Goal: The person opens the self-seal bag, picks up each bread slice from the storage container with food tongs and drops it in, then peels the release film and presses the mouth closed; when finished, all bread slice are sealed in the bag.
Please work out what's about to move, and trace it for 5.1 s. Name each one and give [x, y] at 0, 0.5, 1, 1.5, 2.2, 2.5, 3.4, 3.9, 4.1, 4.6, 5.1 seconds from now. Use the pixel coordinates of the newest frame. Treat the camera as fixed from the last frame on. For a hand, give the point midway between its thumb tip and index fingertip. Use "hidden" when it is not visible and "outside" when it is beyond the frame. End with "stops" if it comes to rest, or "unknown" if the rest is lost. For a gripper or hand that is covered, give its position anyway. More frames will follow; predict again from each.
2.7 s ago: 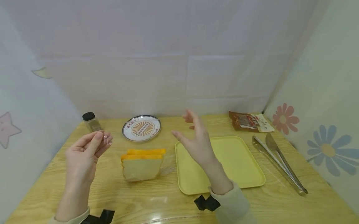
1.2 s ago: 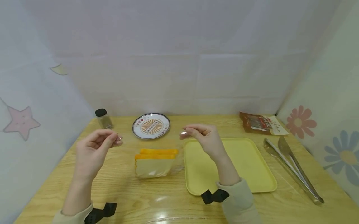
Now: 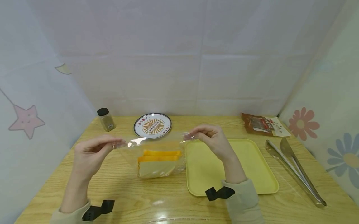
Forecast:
left hand: [113, 143] [114, 147] [117, 140] [118, 136] [120, 136] [121, 135] [119, 134] [121, 136] stops
right hand: [187, 134] [189, 139] [184, 135] [182, 131] [185, 127] [178, 131] [177, 133] [179, 133] [180, 134] [170, 134] [146, 136]

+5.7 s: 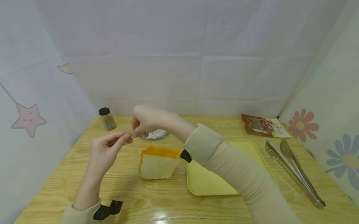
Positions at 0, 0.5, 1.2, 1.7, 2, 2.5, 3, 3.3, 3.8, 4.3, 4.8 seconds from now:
clear self-seal bag with bread slices: [160, 158] [159, 158] [159, 157] [159, 157] [158, 157] [158, 157] [158, 156] [158, 155] [158, 157] [151, 186] [155, 181]
left hand: [125, 136] [124, 136] [124, 135] [124, 135] [124, 135] [123, 135] [122, 134] [120, 134] [114, 136] [97, 156] [119, 145]
right hand: [132, 138] [136, 139] [155, 141] [161, 141] [166, 142] [181, 143] [185, 134] [185, 129] [187, 132] [189, 151] [181, 142]

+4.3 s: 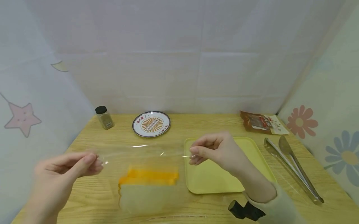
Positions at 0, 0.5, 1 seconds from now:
clear self-seal bag with bread slices: [148, 185] [152, 180] [154, 172]
left hand: [92, 156] [116, 144] [128, 142]
right hand: [185, 150] [178, 140] [175, 138]

